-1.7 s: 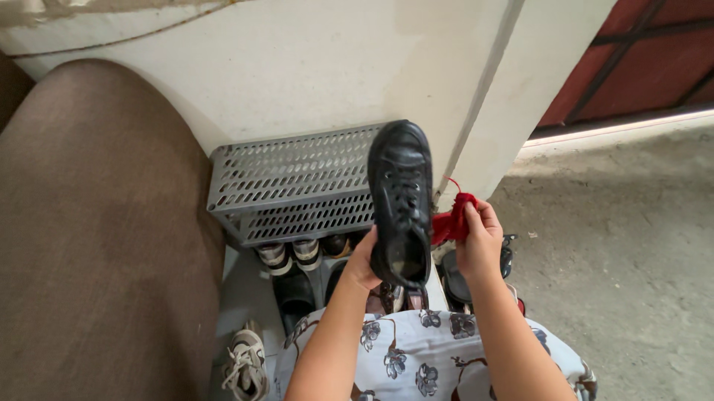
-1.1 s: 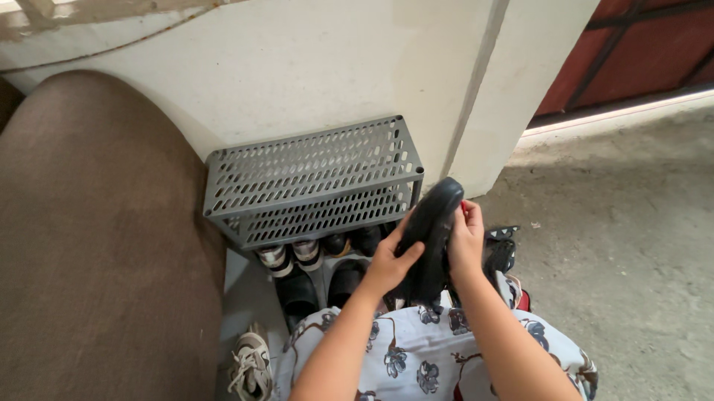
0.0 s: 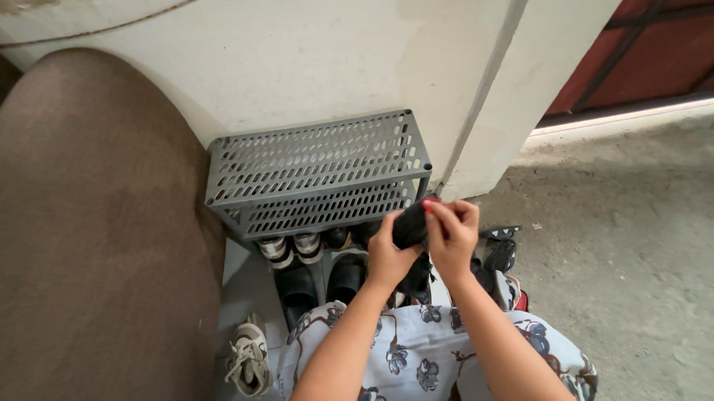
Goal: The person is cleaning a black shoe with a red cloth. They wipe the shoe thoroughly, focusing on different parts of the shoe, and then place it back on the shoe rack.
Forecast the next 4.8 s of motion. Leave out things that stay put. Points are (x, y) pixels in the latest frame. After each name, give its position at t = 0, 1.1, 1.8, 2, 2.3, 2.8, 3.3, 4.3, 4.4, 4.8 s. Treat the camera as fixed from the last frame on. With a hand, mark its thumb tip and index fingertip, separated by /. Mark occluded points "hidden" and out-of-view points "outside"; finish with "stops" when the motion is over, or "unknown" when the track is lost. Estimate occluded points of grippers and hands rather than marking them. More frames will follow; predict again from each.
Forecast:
black leather lace-up shoe: (413, 229) (414, 216) (435, 221) (433, 213) (425, 210) (422, 211) (424, 204) (480, 194) (491, 191) (477, 199)
red cloth: (430, 205) (476, 202) (520, 228) (524, 234) (485, 213) (481, 215) (483, 182) (500, 233) (511, 230) (530, 170)
left hand: (421, 241)/(405, 213) (370, 223)/(373, 199) (407, 241)/(394, 212) (404, 235)/(389, 209) (405, 233)/(389, 207) (404, 233)/(388, 208) (395, 230)/(379, 206) (404, 255)/(395, 241) (387, 304)/(371, 288) (355, 250)/(352, 231)
right hand: (431, 214)/(432, 206) (481, 201)/(472, 203) (483, 198)/(487, 197) (491, 197)/(496, 193) (437, 220)/(439, 208) (435, 214)/(436, 205) (479, 197)/(478, 187) (523, 201)/(545, 174) (534, 196)/(558, 170) (522, 198)/(532, 164)

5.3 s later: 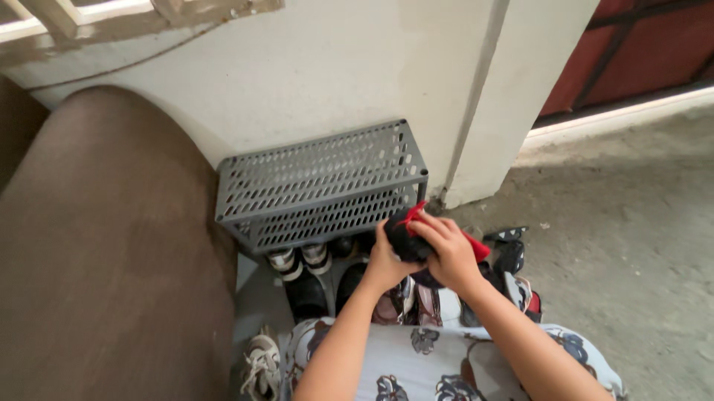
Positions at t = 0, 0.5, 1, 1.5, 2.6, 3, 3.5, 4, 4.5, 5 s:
black leather lace-up shoe: (408, 238) (370, 237) (377, 222) (404, 213) (401, 253) (389, 234) (386, 223) (387, 217) (390, 216) (382, 217)
red cloth: (463, 237) (425, 224) (454, 222) (444, 241) (468, 227) (456, 223) (457, 221) (451, 223) stops
left hand: (426, 262)/(393, 218) (408, 247)/(390, 226) (376, 241)/(339, 223) (364, 246)/(354, 222) (397, 274)/(400, 277) (395, 261)/(393, 264) (392, 245)/(392, 248) (389, 229)/(385, 240) (392, 228)/(390, 237) (397, 230)/(392, 242)
right hand: (430, 251)/(412, 223) (393, 241)/(384, 225) (465, 208)/(455, 206) (467, 201)/(451, 206) (480, 199)/(476, 195) (465, 198)/(462, 194) (464, 202)/(460, 198) (460, 205)/(455, 202) stops

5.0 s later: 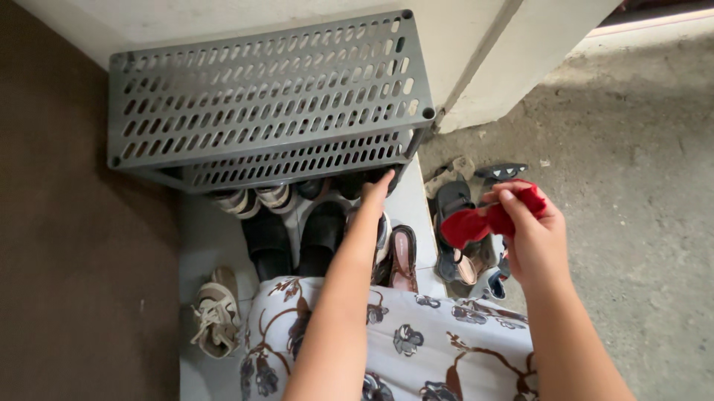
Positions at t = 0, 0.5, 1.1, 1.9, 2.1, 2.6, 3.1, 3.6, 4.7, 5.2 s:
red cloth: (489, 218) (493, 221) (480, 206) (487, 190) (483, 187) (386, 185) (376, 236) (416, 225) (411, 235) (419, 218)
brown lattice jelly sandal: (361, 249) (361, 249) (361, 249) (361, 249) (361, 249) (361, 249) (372, 235) (413, 222) (409, 243) (419, 228)
black sneaker with green accent: (382, 236) (382, 236) (382, 236) (382, 236) (382, 236) (382, 236) (382, 236) (366, 232) (347, 226) (345, 222)
left hand: (393, 174)/(383, 185) (367, 184)/(333, 171) (372, 187)/(336, 169) (377, 206)/(377, 186) (340, 214)/(334, 190) (216, 216)/(218, 211) (297, 231)/(303, 230) (345, 235)/(341, 242) (318, 214)/(314, 206) (315, 215)/(313, 206)
right hand: (507, 195)/(501, 189) (512, 194)/(505, 189) (497, 181)/(491, 177) (509, 162)/(497, 159) (505, 158)/(503, 150) (379, 177)/(378, 167) (372, 227)/(376, 212) (417, 212)/(425, 206) (412, 222)/(419, 221) (422, 213)/(428, 206)

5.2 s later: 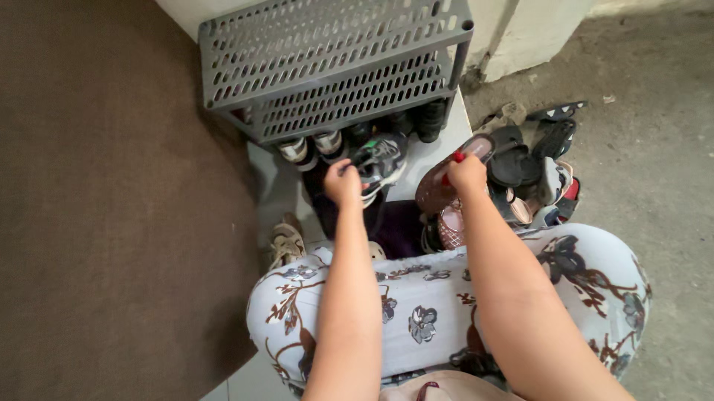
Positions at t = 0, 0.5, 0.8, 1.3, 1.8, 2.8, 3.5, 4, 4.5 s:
red cloth: (452, 168) (480, 156) (485, 152) (479, 166) (590, 120) (614, 133) (548, 137) (514, 125) (527, 128)
brown lattice jelly sandal: (451, 175) (473, 160) (469, 154) (454, 149) (399, 121) (434, 132) (424, 150) (436, 191) (436, 191)
black sneaker with green accent: (377, 166) (405, 183) (393, 179) (407, 221) stops
black slide sandal: (371, 212) (371, 212) (371, 212) (371, 212) (371, 212) (371, 212) (371, 212) (364, 189) (373, 181)
left hand: (352, 167)/(349, 159) (392, 180)/(394, 179) (409, 171)/(410, 173) (426, 170)/(419, 145) (382, 160)/(365, 127) (418, 155)/(416, 127) (392, 176)/(395, 166) (372, 187)/(371, 193) (372, 170)/(372, 181)
right hand: (454, 163)/(460, 157) (487, 143)/(496, 139) (491, 139)/(490, 135) (490, 158)/(482, 152) (617, 99)/(613, 90) (612, 140)/(628, 121) (561, 141)/(567, 123) (527, 132)/(530, 110) (540, 134)/(546, 111)

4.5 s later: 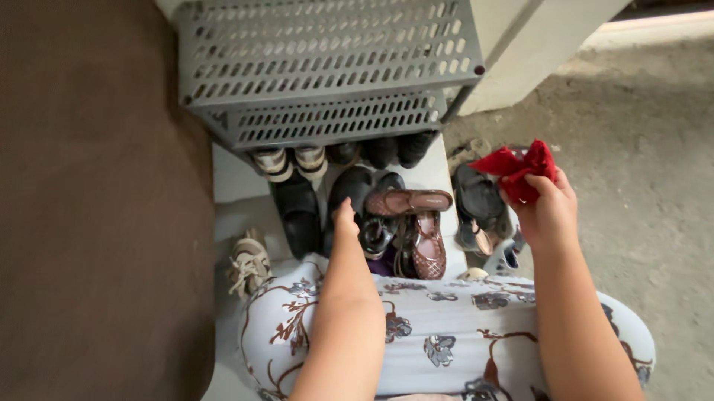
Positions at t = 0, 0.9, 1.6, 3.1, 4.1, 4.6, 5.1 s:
red cloth: (518, 170) (639, 163) (590, 198) (457, 209) (454, 254) (464, 245) (451, 244)
black slide sandal: (347, 203) (472, 181) (423, 185) (412, 206) (405, 200) (398, 193) (396, 195)
left hand: (348, 191)/(345, 202) (438, 203)/(435, 175) (407, 206)/(403, 177) (400, 188)/(440, 180) (451, 238)/(451, 206) (429, 237)/(438, 219) (418, 236)/(426, 216)
right hand: (531, 178)/(535, 157) (650, 177)/(675, 150) (595, 209)/(617, 188) (475, 225)/(475, 187) (464, 248)/(476, 229) (466, 241)/(470, 220) (455, 247)/(456, 224)

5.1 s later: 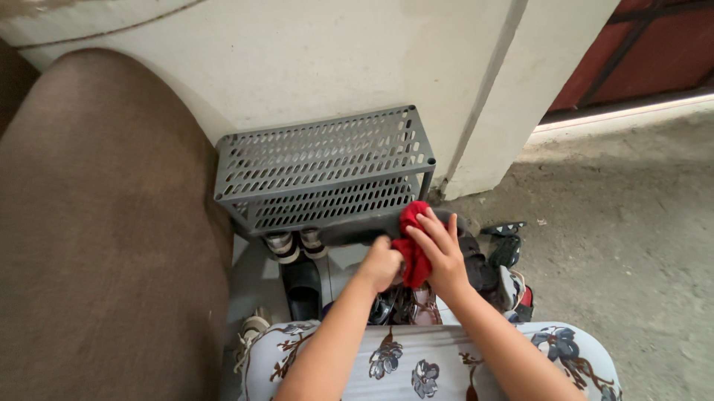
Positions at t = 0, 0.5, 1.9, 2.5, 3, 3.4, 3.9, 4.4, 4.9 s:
red cloth: (414, 244) (436, 228) (430, 246) (444, 230) (430, 237) (414, 244) (421, 232) (418, 229) (405, 240)
black slide sandal: (386, 226) (390, 231) (397, 229) (396, 229) (393, 226) (385, 210) (394, 224) (393, 213) (389, 208)
left hand: (405, 255)/(410, 240) (416, 245)/(423, 239) (434, 261)/(432, 246) (429, 264)/(435, 247) (422, 255)/(430, 241) (400, 219)/(401, 205) (409, 237)/(408, 215) (373, 213)/(385, 208) (369, 216)/(390, 210)
right hand: (419, 248)/(413, 228) (440, 231)/(441, 210) (431, 248)/(431, 221) (441, 234)/(448, 210) (432, 239)/(434, 214) (424, 248)/(416, 227) (431, 241)/(427, 217) (426, 245)/(433, 212) (413, 260)/(422, 222)

